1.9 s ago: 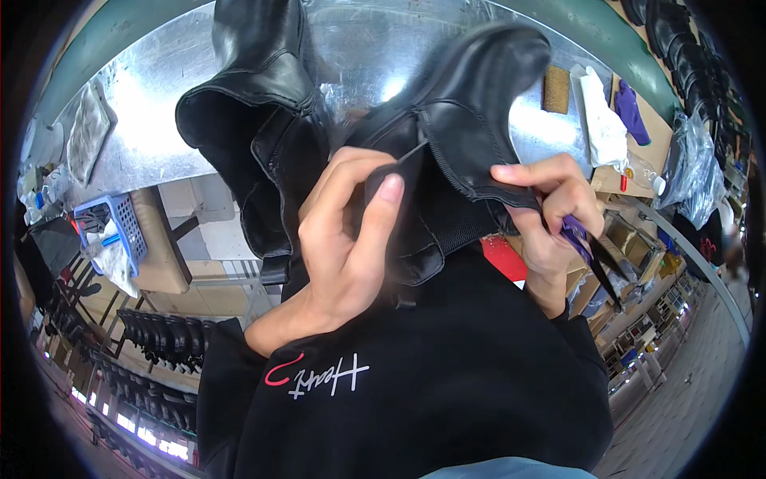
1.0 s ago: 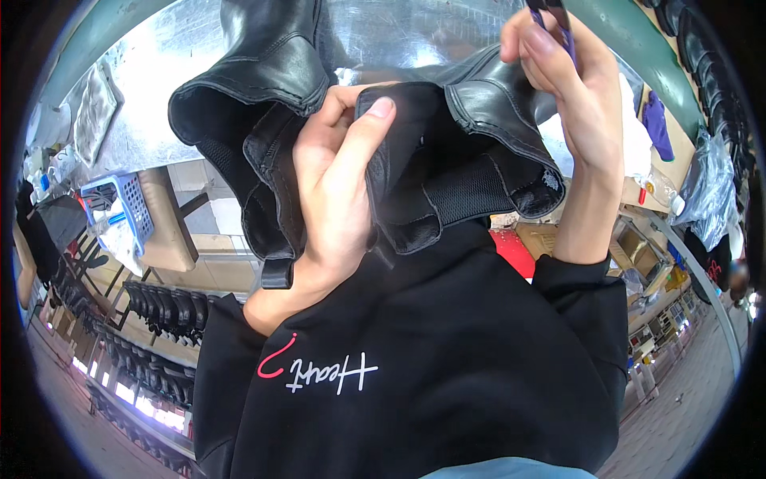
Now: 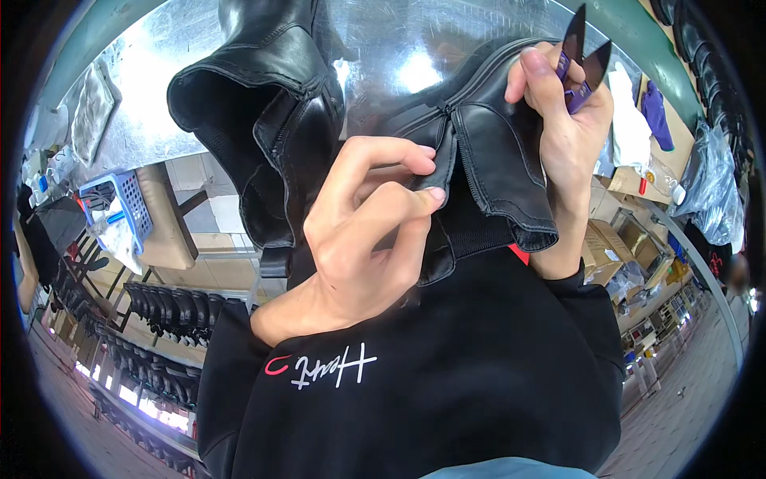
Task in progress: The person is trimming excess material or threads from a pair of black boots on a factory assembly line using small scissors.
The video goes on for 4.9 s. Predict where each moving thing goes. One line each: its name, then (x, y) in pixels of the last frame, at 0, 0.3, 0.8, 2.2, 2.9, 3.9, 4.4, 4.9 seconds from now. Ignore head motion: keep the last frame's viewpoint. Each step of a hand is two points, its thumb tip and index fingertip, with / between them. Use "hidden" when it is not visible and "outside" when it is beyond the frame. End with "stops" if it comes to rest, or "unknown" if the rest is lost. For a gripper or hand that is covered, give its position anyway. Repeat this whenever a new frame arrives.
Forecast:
black leather ankle boot: (473, 150) (482, 161) (445, 162) (468, 154) (461, 166) (402, 64) (373, 65) (388, 16)
black leather ankle boot: (263, 114) (263, 114) (263, 114) (263, 114) (263, 114) (270, 78) (265, 72) (290, 24)
purple-handled thread snips: (578, 74) (584, 79) (584, 74) (619, 87) (612, 90) outside (512, 33) (537, 55)
left hand: (426, 188)/(430, 195) (421, 188)/(431, 173) (400, 177)/(422, 148) (391, 165)/(397, 157) (367, 201)/(388, 173) (396, 195)/(365, 151) (335, 177)/(298, 123) (345, 175)/(274, 117)
right hand: (518, 56)/(512, 73) (529, 51)/(522, 77) (555, 48)/(532, 82) (584, 58)/(562, 80) (588, 58)/(568, 81) outside (511, 58)/(542, 36) (326, 176)/(296, 155)

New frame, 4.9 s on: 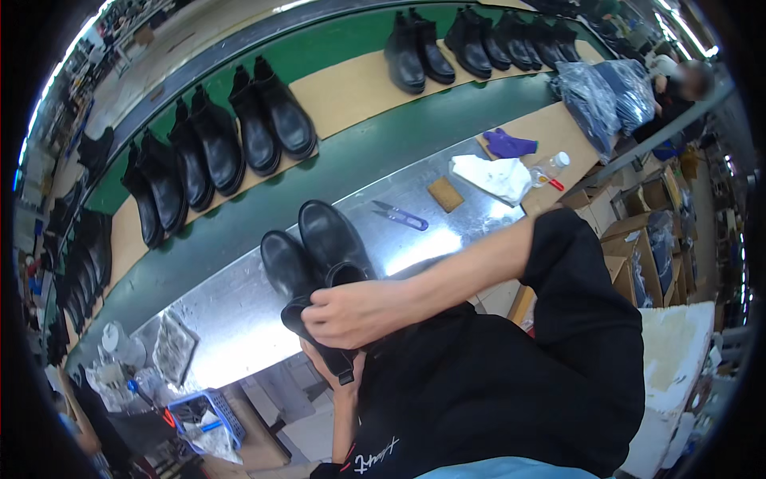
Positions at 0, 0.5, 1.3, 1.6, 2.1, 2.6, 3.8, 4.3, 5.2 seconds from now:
black leather ankle boot: (335, 251) (299, 282) (341, 83) (306, 93) stops
black leather ankle boot: (293, 278) (355, 276) (385, 77) (342, 80) stops
long yellow foam strip: (523, 304) (523, 304) (523, 304) (523, 304) (523, 304) (523, 304) (537, 298) (604, 265) (563, 134)
left hand: (366, 345)/(311, 329) (318, 345)/(276, 322) (326, 268)/(322, 282) (320, 268)/(315, 285) (364, 296)/(346, 302) (352, 298)/(349, 287) (370, 295)/(377, 276) (362, 311)/(351, 299) (378, 308)/(362, 298)
right hand: (341, 332)/(324, 328) (327, 249)/(322, 243) (336, 35)/(341, 27) (273, 79)/(286, 80) (514, 312)/(513, 321) (494, 321)/(497, 329) (535, 325)/(531, 329) (595, 309)/(595, 308) (564, 154)/(576, 147)

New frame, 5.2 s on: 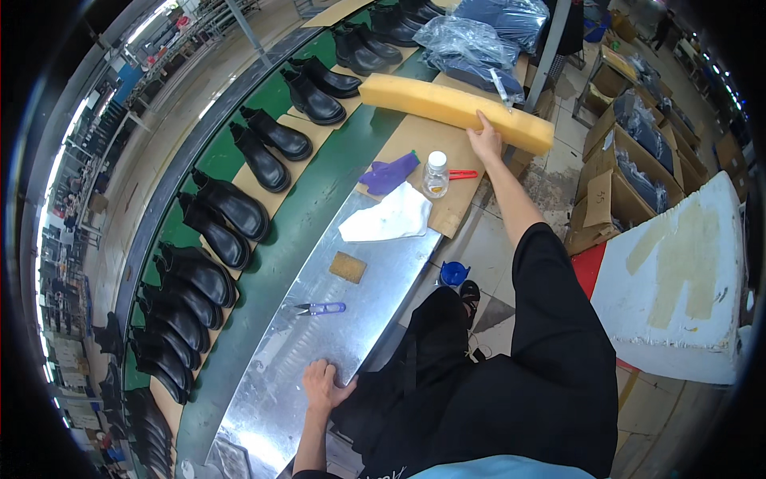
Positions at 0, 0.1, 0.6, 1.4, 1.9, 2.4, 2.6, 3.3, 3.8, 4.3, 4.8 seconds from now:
purple-handled thread snips: (320, 308) (320, 308) (320, 308) (331, 273) (338, 271) stops
black leather ankle boot: (279, 134) (279, 134) (279, 134) (279, 134) (279, 134) (279, 134) (284, 138) (277, 153) (288, 150) (288, 146) (247, 125)
black leather ankle boot: (260, 158) (260, 158) (260, 158) (260, 158) (260, 158) (260, 158) (270, 159) (258, 164) (264, 154) (264, 148) (224, 142)
left hand: (355, 380)/(334, 379) (354, 380)/(333, 379) (348, 385)/(331, 391) (344, 398)/(314, 399) (313, 379)/(312, 395) (316, 384)/(316, 397) (320, 387)/(320, 398) (322, 388)/(319, 396) (323, 393)/(320, 404) (324, 398)/(326, 400) (316, 383)/(317, 397)
right hand: (466, 129)/(478, 112) (465, 131)/(476, 113) (393, 144)/(392, 137) (337, 277)/(333, 271) (260, 235)/(254, 222) (263, 151)/(248, 130) (273, 143)/(265, 126) (257, 141)/(261, 124) (258, 128)/(265, 108) (256, 128)/(261, 107) (211, 106)/(214, 82)

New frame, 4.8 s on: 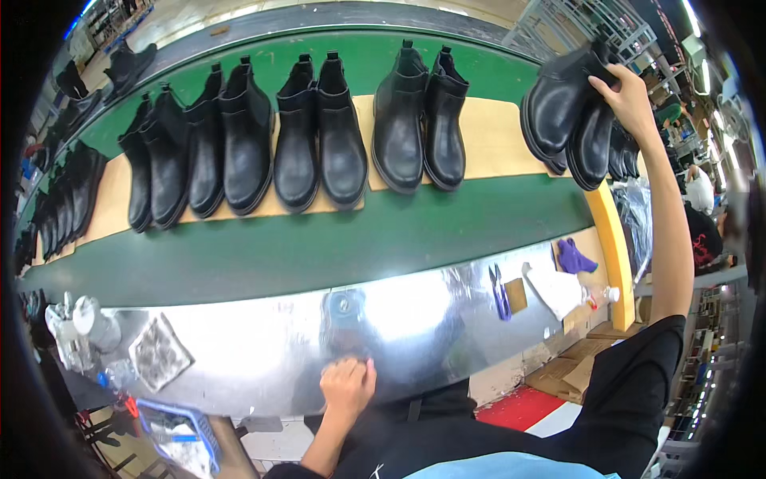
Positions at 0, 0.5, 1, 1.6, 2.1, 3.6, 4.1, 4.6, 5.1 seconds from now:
purple-handled thread snips: (499, 292) (499, 292) (499, 292) (499, 292) (499, 292) (489, 302) (486, 302) (492, 312) (512, 363)
black leather ankle boot: (594, 134) (399, 335) (376, 345) (374, 339) (379, 352) (383, 384) (363, 396) (352, 417) (343, 408)
black leather ankle boot: (560, 105) (430, 366) (429, 380) (426, 342) (436, 343) (430, 364) stops
left hand: (370, 363)/(362, 379) (369, 366)/(308, 336) (393, 394)/(350, 371) (385, 377)/(348, 349) (398, 383)/(357, 365) (408, 406)/(369, 397) (350, 412)/(341, 416) (358, 466)/(350, 476) (322, 446)/(319, 447)
right hand: (591, 79)/(604, 69) (471, 303)/(470, 289) (450, 357)/(441, 350) (399, 383)/(441, 346) (423, 377)/(452, 348) (483, 309)/(491, 301) (482, 309)/(489, 301) (482, 313)/(492, 300) (500, 361)/(502, 359)

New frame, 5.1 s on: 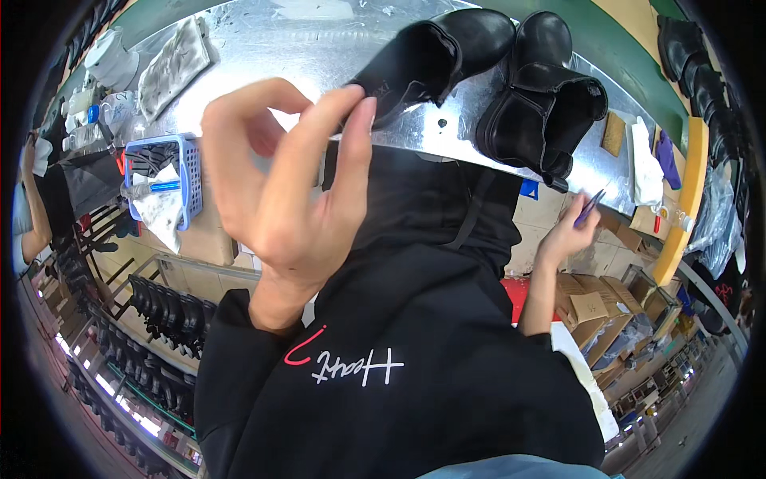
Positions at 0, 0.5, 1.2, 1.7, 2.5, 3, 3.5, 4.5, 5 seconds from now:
purple-handled thread snips: (588, 210) (506, 131) (485, 92) (485, 146) (445, 151) (456, 147) (444, 157) stops
black leather ankle boot: (429, 60) (413, 65) (452, 49) (411, 96) (403, 130) (406, 135) (415, 126) stops
left hand: (351, 125)/(354, 99) (409, 147)/(400, 110) (408, 109)/(404, 102) (374, 98)/(369, 86) (363, 152)/(362, 145) (361, 169)/(362, 162) (370, 143)/(379, 145) stops
right hand: (578, 198)/(579, 197) (464, 116)/(454, 127) (467, 61)/(434, 68) (450, 133)/(453, 138) (401, 157)/(419, 136) (417, 162)/(426, 152) (430, 169)/(438, 130) stops

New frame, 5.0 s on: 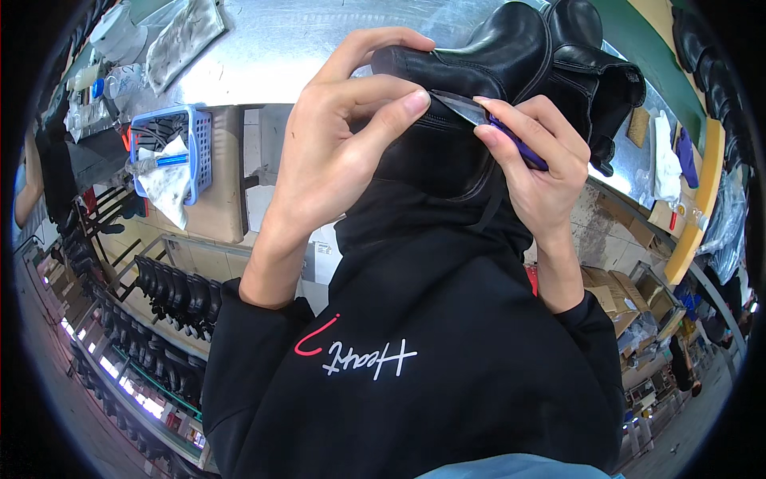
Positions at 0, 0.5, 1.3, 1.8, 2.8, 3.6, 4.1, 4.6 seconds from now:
purple-handled thread snips: (491, 126) (489, 125) (508, 123) (527, 105) (541, 113) (533, 91) (542, 91) (541, 91)
black leather ankle boot: (461, 93) (461, 95) (458, 94) (452, 50) (459, 86) (433, 76) (425, 70) (418, 72)
left hand: (418, 101)/(421, 108) (416, 103)/(416, 110) (411, 103)/(411, 110) (467, 80)/(462, 65) (457, 71)/(473, 48) (435, 33)/(411, 29) (405, 10)/(389, 19) (384, 15)/(376, 23)
right hand: (474, 133)/(485, 100) (472, 135)/(484, 102) (484, 127)/(499, 93) (478, 130)/(507, 72) (502, 122)/(509, 90) (497, 104)/(492, 82) (506, 103)/(504, 81) (499, 104)/(503, 82)

